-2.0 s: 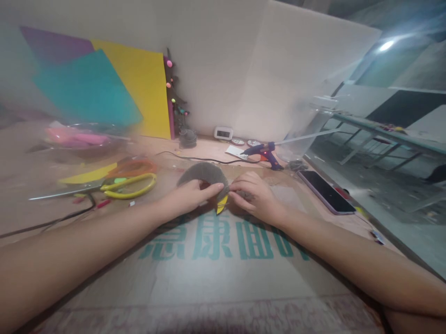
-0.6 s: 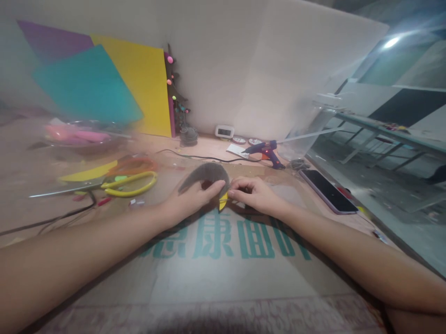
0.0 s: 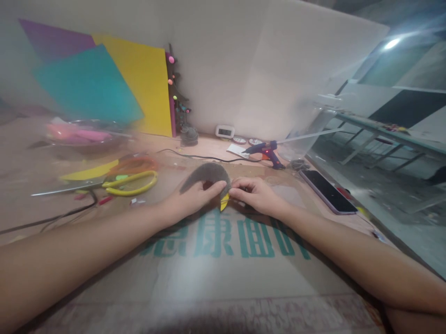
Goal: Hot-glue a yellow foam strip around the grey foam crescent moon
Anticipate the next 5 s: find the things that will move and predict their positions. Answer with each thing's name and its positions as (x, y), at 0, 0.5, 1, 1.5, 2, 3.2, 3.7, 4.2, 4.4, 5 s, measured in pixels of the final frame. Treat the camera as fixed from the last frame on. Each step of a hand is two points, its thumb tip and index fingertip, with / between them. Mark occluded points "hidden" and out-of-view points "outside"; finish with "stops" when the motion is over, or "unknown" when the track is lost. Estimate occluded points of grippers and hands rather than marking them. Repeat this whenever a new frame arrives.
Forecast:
grey foam crescent moon with yellow strip: (216, 173) (213, 168) (213, 165) (211, 163) (212, 164) (203, 155) stops
blue hot glue gun: (266, 148) (266, 148) (266, 148) (266, 148) hidden (246, 173) (245, 178) stops
left hand: (226, 183)/(218, 198) (223, 177)/(214, 195) (222, 175)/(213, 191) (220, 171)/(215, 189) (219, 172)/(214, 189) (210, 161)/(205, 180) stops
right hand: (229, 192)/(230, 199) (236, 178)/(237, 184) (248, 165)/(250, 172) (276, 157)/(282, 158) unknown

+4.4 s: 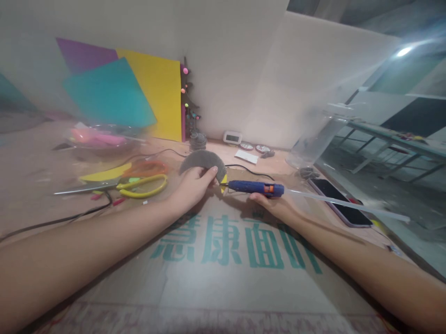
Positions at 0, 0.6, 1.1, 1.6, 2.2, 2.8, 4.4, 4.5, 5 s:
blue hot glue gun: (259, 187) (260, 188) (259, 188) (261, 187) (262, 185) (263, 183) (273, 156) stops

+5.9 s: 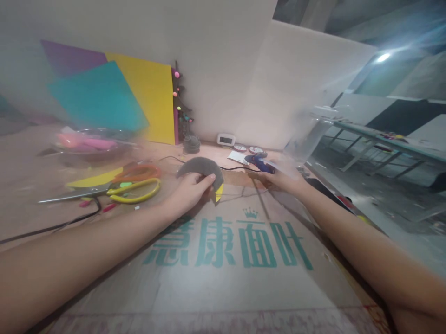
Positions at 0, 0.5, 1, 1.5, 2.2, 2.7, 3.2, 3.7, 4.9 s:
grey foam crescent moon with yellow strip: (208, 166) (210, 167) (209, 166) (209, 167) (216, 175) (217, 176) (225, 171) stops
blue hot glue gun: (259, 164) (261, 155) stops
left hand: (216, 175)/(209, 193) (216, 175)/(209, 194) (216, 174)/(209, 193) (216, 174)/(210, 193) (222, 186)/(211, 204) (224, 190)/(212, 204) (230, 202)/(222, 193) (225, 204)/(231, 187) (228, 206)/(230, 188)
right hand: (258, 173)/(264, 172) (267, 169)/(266, 161) (273, 158)/(275, 173) (229, 203)/(224, 194) (232, 195)/(230, 199) (232, 196)/(228, 197) (235, 188)/(239, 196) (234, 188)/(237, 199) (230, 194)/(236, 204)

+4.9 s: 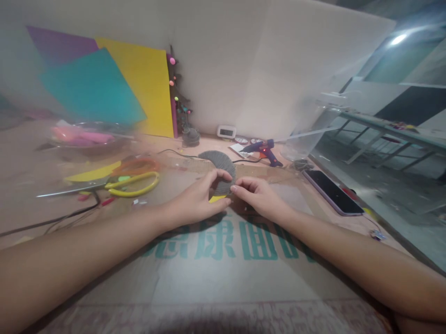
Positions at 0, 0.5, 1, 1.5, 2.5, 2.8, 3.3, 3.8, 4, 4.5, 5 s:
grey foam crescent moon with yellow strip: (223, 162) (220, 162) (219, 161) (220, 161) (223, 165) (225, 166) (224, 164) (235, 174) (232, 175) (230, 174) (217, 163)
left hand: (228, 199)/(230, 181) (223, 178)/(219, 176) (221, 176)/(218, 175) (222, 179)/(222, 178) (225, 184)/(220, 182) (227, 182)/(220, 185) (224, 180)/(218, 192) (228, 185)/(231, 196) (232, 188)/(237, 190) (225, 179)/(220, 196) (219, 171)/(213, 180)
right hand: (230, 187)/(236, 197) (230, 190)/(230, 192) (232, 187)/(229, 187) (229, 192)/(230, 194) (235, 184)/(237, 191) (237, 182)/(238, 190) (235, 183)/(237, 193) (232, 189)/(231, 193) (232, 189)/(232, 193) (231, 189)/(239, 184) (233, 190)/(233, 193)

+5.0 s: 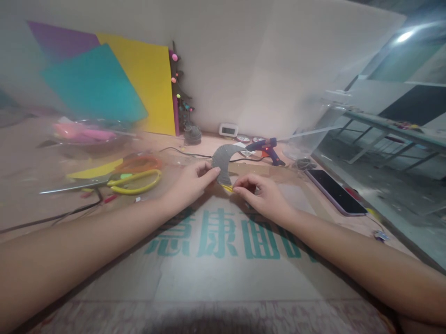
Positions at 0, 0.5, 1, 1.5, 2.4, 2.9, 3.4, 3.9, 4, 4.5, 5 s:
grey foam crescent moon with yellow strip: (220, 161) (219, 161) (221, 162) (221, 166) (226, 170) (229, 171) (218, 158) (217, 157) (218, 159) (224, 169) (223, 177)
left hand: (221, 169)/(215, 179) (221, 168)/(213, 178) (224, 171)/(215, 176) (225, 171)/(223, 180) (231, 185)/(223, 182) (233, 186)/(224, 189) (221, 170)/(214, 179) (220, 168)/(212, 174) (222, 170)/(214, 174) (224, 175)/(217, 161) (231, 185)/(229, 176)
right hand: (235, 188)/(235, 192) (236, 186)/(236, 189) (234, 187)/(234, 180) (237, 188)/(235, 182) (236, 187)/(235, 190) (231, 197)/(235, 194) (238, 186)/(235, 183) (245, 176)/(249, 175) (234, 191)/(238, 169) (239, 185)/(230, 175) (236, 191)/(226, 182)

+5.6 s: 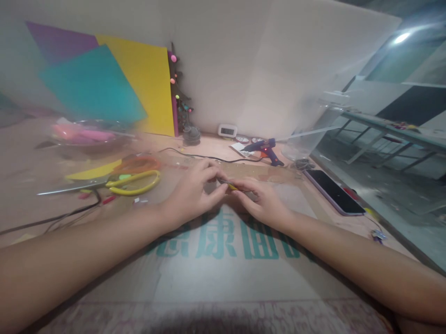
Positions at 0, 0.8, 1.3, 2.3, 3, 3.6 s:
grey foam crescent moon with yellow strip: (222, 180) (226, 176) (228, 181) (221, 158) (217, 152) (214, 150)
blue hot glue gun: (265, 147) (265, 147) (265, 147) (264, 149) (288, 140) (282, 180)
left hand: (224, 184)/(226, 183) (226, 183)/(226, 173) (226, 184)/(225, 181) (227, 191)/(228, 190) (223, 186)/(224, 188) (219, 183)/(222, 186)
right hand: (235, 192)/(224, 186) (237, 184)/(241, 184) (236, 189)/(239, 188) (268, 162)/(271, 148) (273, 148)/(275, 152) (270, 185)/(265, 190)

